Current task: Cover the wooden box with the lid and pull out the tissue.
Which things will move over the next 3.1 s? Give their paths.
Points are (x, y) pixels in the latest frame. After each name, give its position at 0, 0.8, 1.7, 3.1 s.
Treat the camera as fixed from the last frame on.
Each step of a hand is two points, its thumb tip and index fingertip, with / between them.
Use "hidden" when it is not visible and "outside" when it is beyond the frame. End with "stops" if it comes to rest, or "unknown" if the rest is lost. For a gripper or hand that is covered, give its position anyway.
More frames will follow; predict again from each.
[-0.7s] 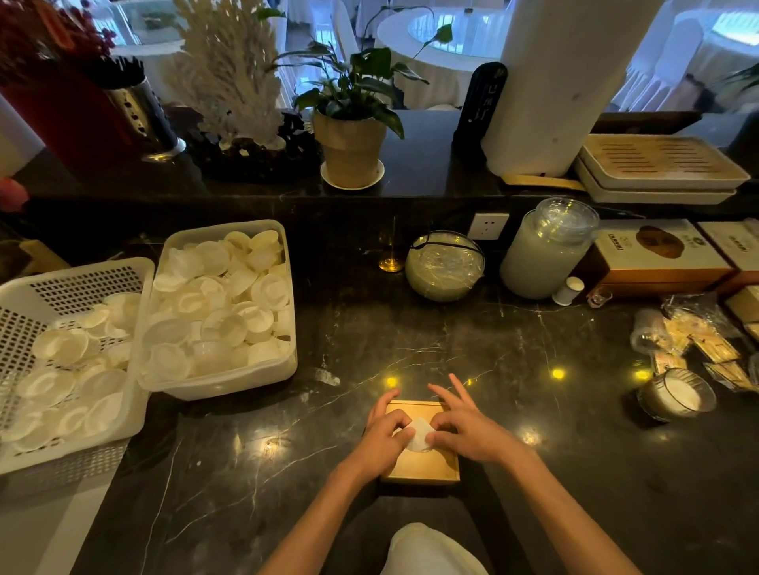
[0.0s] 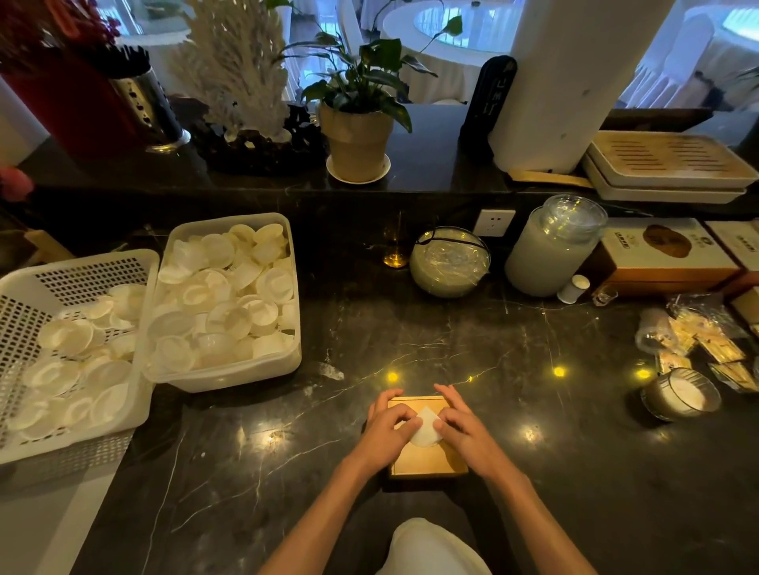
square wooden tissue box with lid: (427, 440) (425, 438) (385, 327) (373, 308)
white tissue: (426, 427) (426, 428) (385, 316) (373, 297)
left hand: (419, 418)/(421, 427) (408, 412)/(393, 385) (361, 300)/(362, 305) (369, 364)/(364, 319)
right hand: (431, 422)/(436, 441) (450, 412)/(443, 390) (422, 303)/(400, 301) (381, 356)/(397, 321)

